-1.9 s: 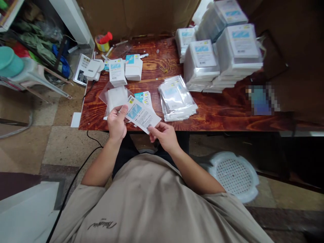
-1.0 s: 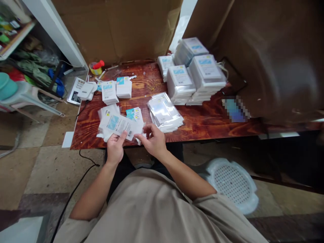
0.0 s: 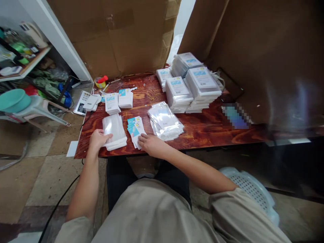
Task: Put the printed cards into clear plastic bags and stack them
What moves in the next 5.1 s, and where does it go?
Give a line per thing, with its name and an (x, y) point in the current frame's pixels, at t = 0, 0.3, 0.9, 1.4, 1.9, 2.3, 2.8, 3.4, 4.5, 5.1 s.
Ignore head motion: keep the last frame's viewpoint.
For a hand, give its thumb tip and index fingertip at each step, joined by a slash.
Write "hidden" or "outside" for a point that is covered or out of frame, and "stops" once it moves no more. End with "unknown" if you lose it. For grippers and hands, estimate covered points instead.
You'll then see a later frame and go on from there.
printed card: (139, 134) (139, 131) (140, 146) (135, 138) (137, 131) (159, 118) (159, 118) (159, 118) (159, 118) hidden
clear plastic bag: (110, 126) (107, 124) (114, 126) (123, 134) (138, 133) (161, 121) (161, 121) (161, 121) (161, 121) hidden
printed card: hidden hidden hidden hidden hidden (138, 132) (137, 130) (135, 145) (130, 134) (160, 117)
clear plastic bag: hidden hidden hidden hidden hidden (114, 128) (104, 126) (103, 125) (129, 134) (161, 120)
right hand: (142, 147)/(141, 145) (146, 142)/(143, 141) (151, 143)/(154, 151) (145, 144)/(146, 144) (152, 134)/(154, 128) (145, 140)/(145, 132) (146, 139)/(143, 138) (146, 145)/(148, 148) (141, 140)/(148, 144) (167, 123)/(170, 120)

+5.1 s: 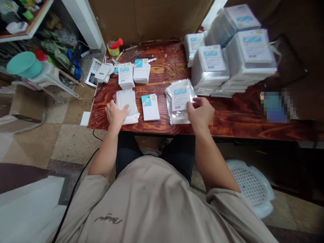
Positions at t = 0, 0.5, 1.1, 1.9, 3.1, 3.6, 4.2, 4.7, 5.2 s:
printed card: (150, 107) (150, 107) (150, 107) (151, 108) (159, 116) (142, 111) (181, 97) stops
clear plastic bag: (127, 104) (124, 102) (116, 96) (115, 95) (125, 101) (141, 111) (181, 100) stops
printed card: hidden hidden hidden hidden hidden hidden (151, 109) (151, 109) (149, 122)
clear plastic bag: hidden hidden hidden hidden hidden hidden (127, 105) (119, 101) (122, 102)
left hand: (130, 107)/(119, 102) (118, 104)/(117, 108) (122, 100)/(121, 104) (123, 99)/(123, 100) (137, 104)/(135, 107) (148, 112)/(146, 109) (125, 107)/(115, 103) (119, 105)/(115, 106) (129, 99)/(127, 102)
right hand: (187, 104)/(191, 101) (151, 122)/(152, 121) (152, 122)/(153, 122) (152, 124)/(150, 120) (173, 113)/(172, 116) (154, 123)/(160, 119) (179, 103)/(184, 99) (155, 124)/(155, 124) (164, 119)/(164, 127)

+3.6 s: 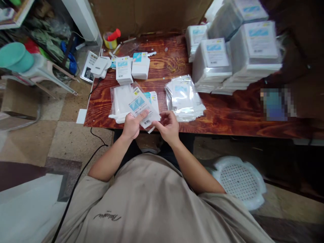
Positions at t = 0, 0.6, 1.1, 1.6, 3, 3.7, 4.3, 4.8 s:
printed card: (142, 109) (183, 94) (183, 92) (183, 92) hidden hidden hidden hidden
clear plastic bag: (140, 109) (183, 97) (184, 96) (184, 96) hidden hidden hidden hidden
printed card: hidden (151, 106) (151, 106) (149, 120) (185, 94) stops
clear plastic bag: hidden (125, 102) (117, 97) (120, 98) (185, 97) stops
printed card: hidden hidden hidden hidden (152, 109) (161, 107) (156, 115) (153, 113)
clear plastic bag: hidden hidden hidden hidden (126, 102) (118, 95) (126, 105) (142, 110)
left hand: (148, 110)/(146, 106) (124, 104)/(113, 100) (117, 102)/(113, 102) (128, 96)/(126, 98) (124, 104)/(113, 100) (127, 98)/(126, 101) (140, 107)/(136, 109) (146, 112)/(142, 109)
right hand: (154, 121)/(161, 116) (180, 100)/(185, 95) (155, 122)/(155, 121) (165, 118)/(164, 126) (182, 104)/(193, 96) (170, 114)/(166, 113) (168, 115)/(167, 120) (162, 116)/(164, 120)

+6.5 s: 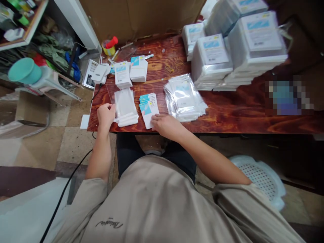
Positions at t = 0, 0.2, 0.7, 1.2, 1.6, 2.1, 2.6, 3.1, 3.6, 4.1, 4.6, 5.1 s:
printed card: (149, 115) (148, 112) (151, 123) (153, 127) (149, 118) (144, 113) (180, 92) stops
clear plastic bag: (114, 102) (115, 100) (122, 106) (124, 108) (130, 112) (142, 115) (180, 95) (183, 97) stops
printed card: hidden hidden hidden hidden hidden hidden (150, 112) (150, 113) (153, 118) (154, 122) (149, 121) (150, 109)
clear plastic bag: hidden hidden hidden hidden hidden hidden (125, 107) (115, 103) (117, 99) (121, 101) (120, 106) (151, 112)
left hand: (115, 106)/(114, 109) (120, 106)/(116, 105) (133, 105)/(130, 106) (132, 107)/(128, 109) (140, 114)/(134, 113) (155, 126)/(150, 123) (123, 109)/(115, 108) (115, 107)/(115, 110) (123, 103)/(123, 104) (132, 102)/(131, 106) (137, 110)/(134, 111) (150, 119)/(146, 118)
right hand: (153, 128)/(154, 126) (159, 122)/(155, 121) (164, 122)/(164, 125) (166, 124)/(166, 127) (162, 122)/(160, 124) (151, 126)/(155, 118) (175, 102)/(180, 94) (154, 127)/(153, 126) (159, 129)/(160, 131) (164, 117)/(164, 121) (157, 131)/(157, 130) (162, 113)/(164, 108)

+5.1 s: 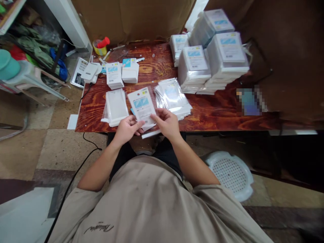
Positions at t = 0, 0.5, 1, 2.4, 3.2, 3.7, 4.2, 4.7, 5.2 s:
printed card: (143, 108) (172, 93) (172, 93) (172, 93) hidden hidden hidden hidden hidden
clear plastic bag: (144, 111) (173, 97) (173, 97) (173, 97) hidden hidden hidden hidden hidden
printed card: hidden (145, 115) (146, 112) (140, 110) (172, 94) (172, 94) (172, 94) (172, 94) hidden
clear plastic bag: hidden (116, 105) (99, 91) (140, 112) (173, 98) (173, 98) (173, 98) (173, 98) hidden
printed card: hidden hidden hidden hidden (143, 112) (150, 109) (146, 115) (140, 116) (170, 92)
clear plastic bag: hidden hidden hidden hidden (106, 100) (91, 87) (113, 100) (136, 113) (170, 94)
left hand: (143, 117)/(139, 117) (114, 108)/(109, 108) (106, 98)/(108, 102) (147, 121)/(143, 119) (109, 104)/(108, 106) (104, 98)/(107, 100) (127, 102)/(127, 106) (138, 112)/(136, 111) (121, 105)/(113, 103)
right hand: (155, 112)/(156, 108) (150, 125)/(148, 117) (154, 118)/(151, 119) (149, 118)/(152, 112) (144, 127)/(145, 126) (160, 113)/(158, 116) (158, 114)/(156, 118) (149, 127)/(153, 116) (175, 100)/(178, 100)

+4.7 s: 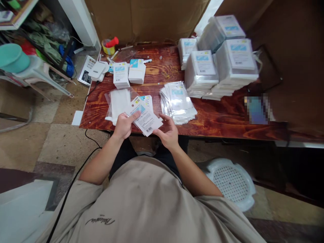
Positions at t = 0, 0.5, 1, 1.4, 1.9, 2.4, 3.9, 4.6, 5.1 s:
printed card: (145, 117) (175, 95) (177, 98) (177, 98) (177, 98) (177, 98) (177, 98) hidden hidden
clear plastic bag: (142, 114) (176, 98) (178, 101) (178, 101) (178, 101) (178, 101) (178, 101) hidden hidden
printed card: hidden (147, 115) (145, 115) (157, 110) (138, 87) (125, 87) (145, 112) (168, 96) (177, 99)
clear plastic bag: hidden (121, 105) (113, 101) (113, 95) (114, 100) (98, 97) (128, 106) (169, 99) (178, 103)
left hand: (142, 113)/(141, 111) (125, 105)/(117, 102) (112, 103)/(110, 104) (121, 98)/(120, 102) (121, 101)/(118, 106) (104, 101)/(106, 104) (138, 111)/(137, 108) (132, 107)/(126, 107) (114, 107)/(110, 106)
right hand: (152, 128)/(157, 117) (180, 103)/(183, 103) (145, 130)/(146, 126) (166, 115)/(164, 119) (146, 95)/(142, 94) (132, 94)/(129, 93) (155, 117)/(157, 124) (175, 105)/(179, 101) (145, 132)/(143, 124)

